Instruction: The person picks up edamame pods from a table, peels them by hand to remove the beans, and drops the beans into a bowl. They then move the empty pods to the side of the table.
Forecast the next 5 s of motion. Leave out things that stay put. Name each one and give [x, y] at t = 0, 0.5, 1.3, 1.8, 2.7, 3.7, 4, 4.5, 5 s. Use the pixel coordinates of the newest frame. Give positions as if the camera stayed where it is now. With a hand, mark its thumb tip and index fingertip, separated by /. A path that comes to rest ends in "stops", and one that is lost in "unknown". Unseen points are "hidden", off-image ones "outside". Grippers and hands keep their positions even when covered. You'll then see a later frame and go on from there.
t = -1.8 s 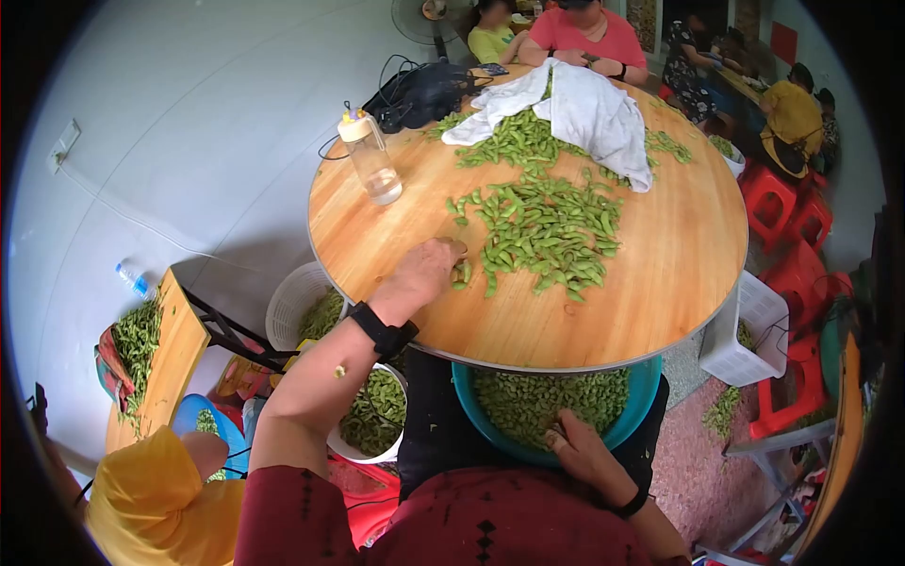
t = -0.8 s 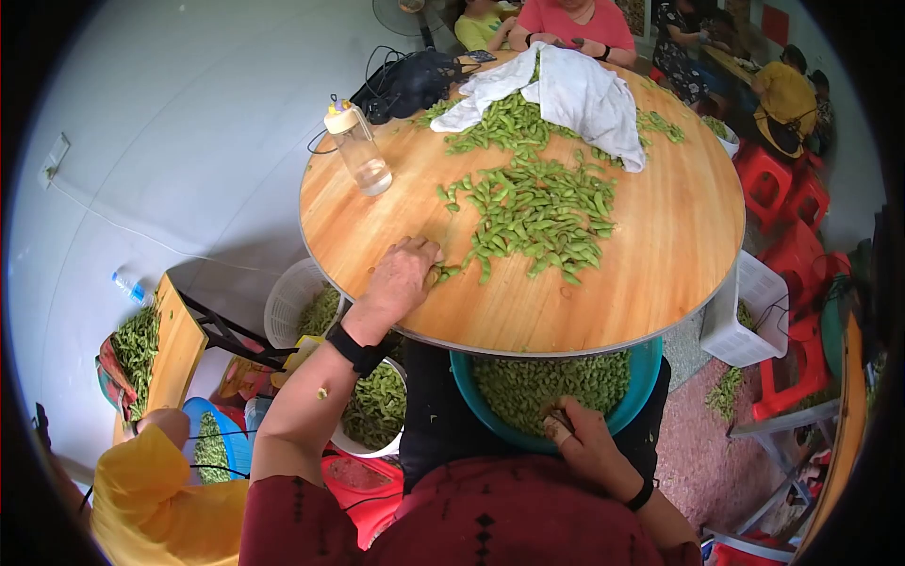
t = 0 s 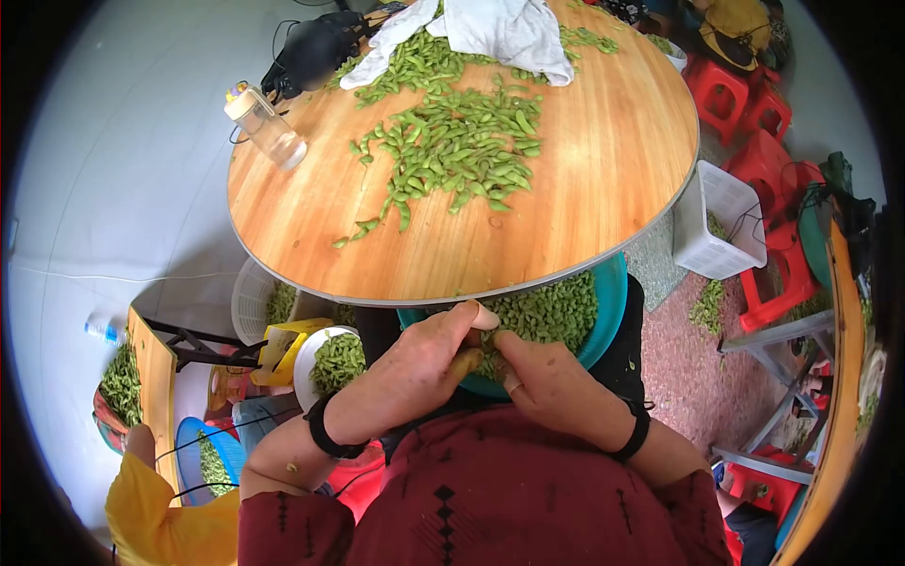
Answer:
small metal peeling knife: hidden hidden [510, 347] [522, 342] [500, 352] [515, 380] [509, 347] [523, 347] [502, 357]
green edamame pod: [486, 338] [490, 343] [495, 354] hidden hidden hidden hidden hidden hidden
green edamame pod: [341, 242] [341, 242] [341, 242] [341, 242] [481, 344] [488, 372] [491, 354] hidden hidden
green edamame pod: [359, 233] [359, 233] [359, 233] [359, 233] [359, 233] [359, 233] [359, 233] [359, 233] [407, 287]
left hand: [479, 355]/[494, 318] [478, 364]/[491, 329] [483, 359]/[489, 333] [331, 280]/[325, 265] [466, 348]/[474, 331] [472, 375]/[485, 367] [482, 358]/[490, 344] [357, 320]/[350, 315] [401, 289]/[409, 271]
right hand: [502, 366]/[503, 351] [503, 371]/[504, 358] [496, 358]/[495, 356] [523, 346]/[527, 337] [492, 366]/[490, 349] [500, 375]/[493, 378] [492, 361]/[490, 362] [525, 349]/[529, 341] [494, 368]/[480, 343]

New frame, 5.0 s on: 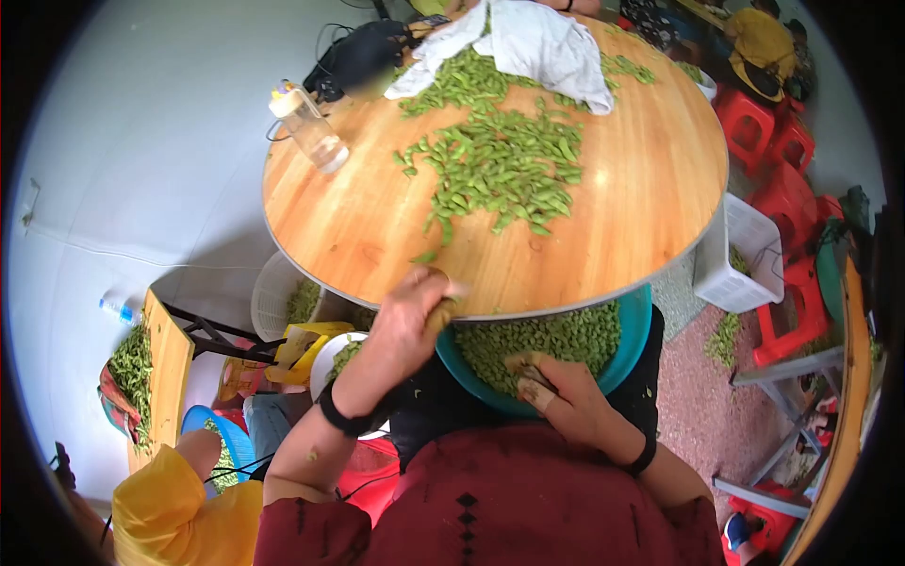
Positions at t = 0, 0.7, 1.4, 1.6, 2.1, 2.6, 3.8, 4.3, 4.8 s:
small metal peeling knife: [534, 375] [533, 368] [545, 373] [545, 372] [559, 386] [550, 365] [540, 376] [542, 363] [552, 379]
green edamame pod: [450, 301] [514, 353] [522, 359] [524, 359] [533, 376] [531, 363] hidden hidden hidden
green edamame pod: [426, 258] [426, 258] [426, 258] [426, 258] [426, 258] [426, 258] [426, 249] [531, 354] [544, 368]
left hand: [444, 303]/[454, 286] [506, 363]/[510, 337] [512, 367]/[511, 338] [515, 367]/[512, 338] [517, 384]/[522, 364] [526, 368]/[529, 355] [426, 260]/[431, 240] [506, 357]/[518, 338] [517, 381]/[529, 363]
right hand: [527, 385]/[514, 360] [529, 380]/[524, 354] [536, 386]/[533, 363] [537, 382]/[533, 359] [547, 382]/[533, 383] [535, 368]/[536, 361] [532, 386]/[524, 368] [534, 371]/[526, 356] [545, 379]/[541, 376]

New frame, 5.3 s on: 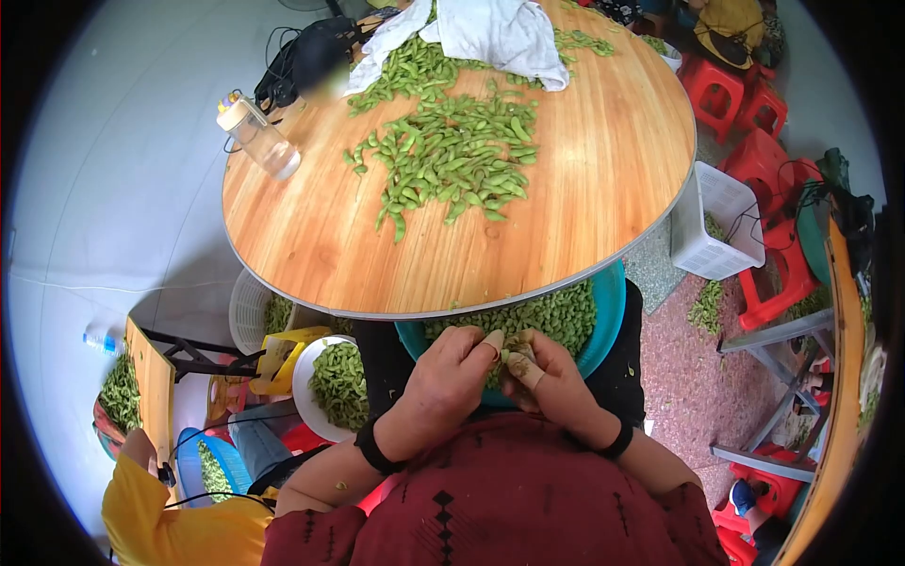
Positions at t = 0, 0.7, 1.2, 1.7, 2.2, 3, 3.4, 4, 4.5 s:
small metal peeling knife: [522, 351] [533, 341] [527, 349] [520, 357] [513, 365] [522, 347] [513, 360] [516, 372] [527, 400]
green edamame pod: hidden hidden hidden hidden hidden [495, 329] [461, 338] [492, 350] [494, 371]
green edamame pod: hidden hidden hidden hidden hidden [470, 344] [448, 347] [459, 362] [462, 360]
left hand: [489, 360]/[500, 342] [495, 371]/[502, 352] [380, 207]/[391, 159] [392, 201]/[410, 178] [356, 206]/[361, 176] [481, 368]/[474, 322] [465, 353]/[476, 326] [479, 371]/[495, 336] [481, 373]/[500, 351]
right hand: [509, 363]/[500, 360] [516, 353]/[510, 342] [528, 353]/[529, 347] [513, 374]/[519, 365] [506, 375]/[496, 360] [492, 359]/[490, 352] [506, 364]/[493, 358] [509, 371]/[492, 357] [510, 373]/[488, 365]

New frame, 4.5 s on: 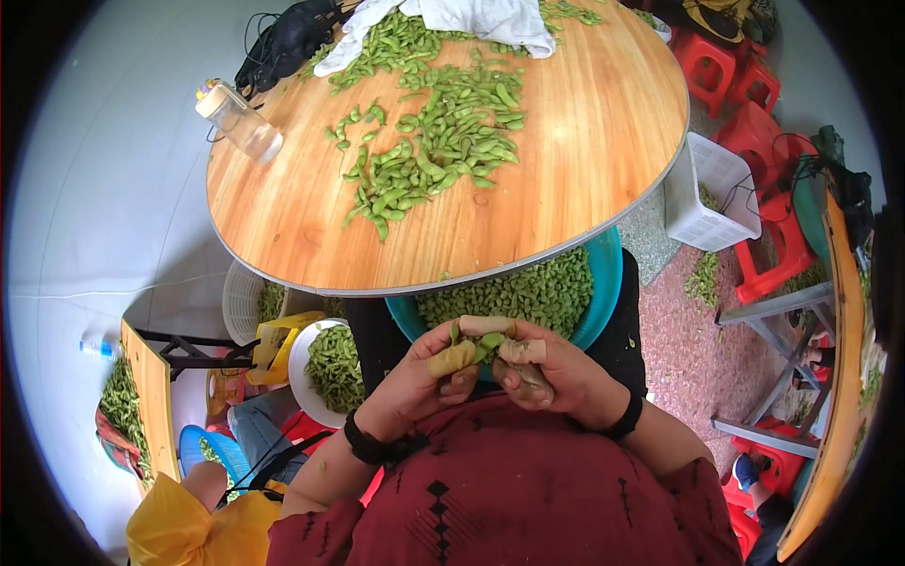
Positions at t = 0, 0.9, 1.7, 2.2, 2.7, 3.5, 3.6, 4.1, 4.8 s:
small metal peeling knife: [526, 374] [537, 360] [530, 327] [523, 337] [520, 340] [523, 357] [523, 357] [522, 354] [529, 369]
green edamame pod: [455, 334] hidden hidden [481, 346] [487, 340] [497, 331] [496, 330] [499, 335] [505, 333]
left hand: [476, 346]/[495, 323] [491, 325]/[499, 310] [477, 339]/[470, 305] [494, 347]/[491, 310] [486, 350]/[480, 286] [482, 341]/[498, 313] [480, 343]/[498, 310] [481, 346]/[498, 310] [491, 345]/[502, 325]
right hand: [506, 346]/[482, 338] [517, 329]/[505, 327] [520, 326]/[520, 313] [512, 341]/[511, 326] [504, 352]/[503, 329] [514, 349]/[500, 349] [516, 349]/[502, 342] [512, 348]/[501, 343] [514, 338]/[500, 339]

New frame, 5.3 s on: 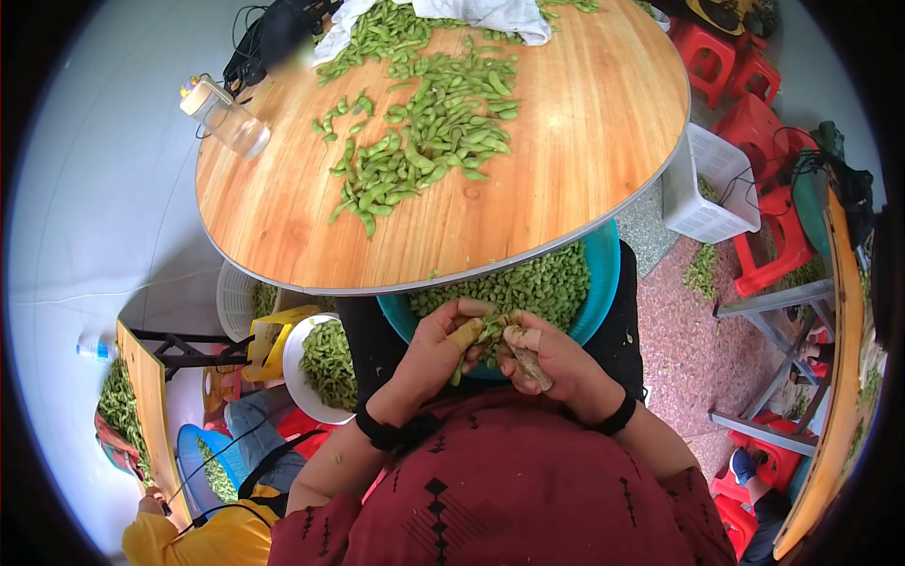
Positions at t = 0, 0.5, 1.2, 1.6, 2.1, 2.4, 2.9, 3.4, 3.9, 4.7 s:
small metal peeling knife: [527, 364] [502, 341] [520, 306] [481, 280] [485, 252] [485, 255] [512, 293] [509, 289] [510, 282] [509, 291]
green edamame pod: hidden hidden hidden [393, 195] [456, 241] [458, 238] [464, 258] [479, 247] [479, 242] [423, 310]
left hand: [478, 327]/[492, 313] [481, 346]/[476, 300] [360, 204]/[366, 178] [409, 222]/[411, 188] [438, 259]/[454, 220] [440, 257]/[462, 209] [445, 266]/[477, 234] [462, 264]/[467, 232] [459, 240]/[470, 226] [410, 314]/[413, 294]
right hand: [510, 330]/[494, 329] [497, 348]/[502, 338] [511, 311]/[511, 302] [467, 291]/[450, 276] [475, 253]/[460, 252] [476, 256]/[463, 251] [487, 255]/[463, 258] [489, 253]/[471, 254] [494, 257]/[480, 254] [503, 299]/[506, 288]

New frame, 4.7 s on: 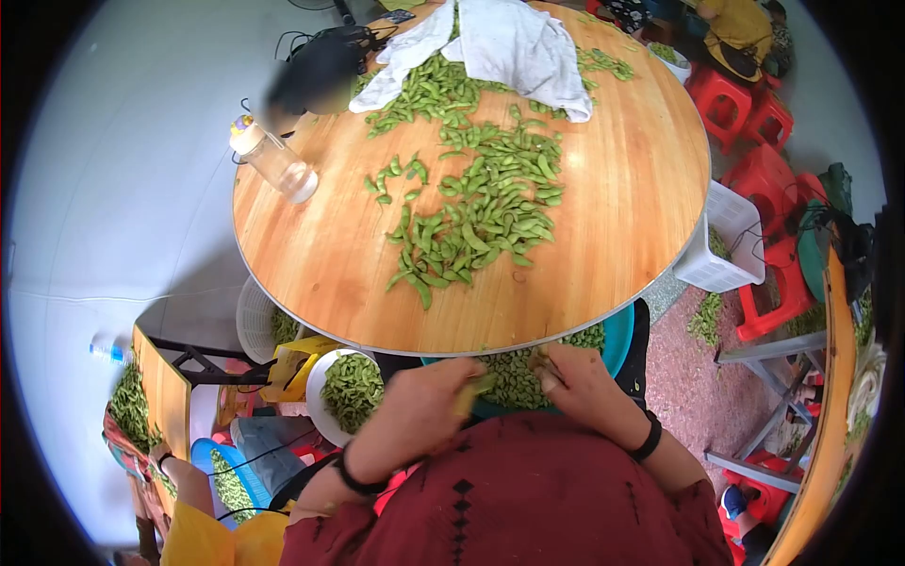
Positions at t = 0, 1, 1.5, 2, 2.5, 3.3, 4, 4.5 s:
small metal peeling knife: [547, 368] [526, 330] [532, 336] [551, 377] [547, 362] [567, 345] [554, 367] [537, 373]
green edamame pod: hidden [510, 315] [512, 326] [519, 344] [518, 346] hidden hidden hidden
left hand: [472, 387]/[474, 371] [493, 335]/[503, 310] [492, 343]/[513, 303] [508, 359]/[524, 333] [504, 342]/[514, 330] [504, 368]/[500, 328] [504, 367]/[502, 321] [490, 389]/[493, 352]
right hand: [542, 374]/[545, 365] [517, 334]/[507, 329] [525, 340]/[513, 337] [531, 348]/[514, 347] [535, 350]/[523, 348] [545, 351]/[552, 336] [540, 365]/[537, 353] [529, 382]/[531, 366]

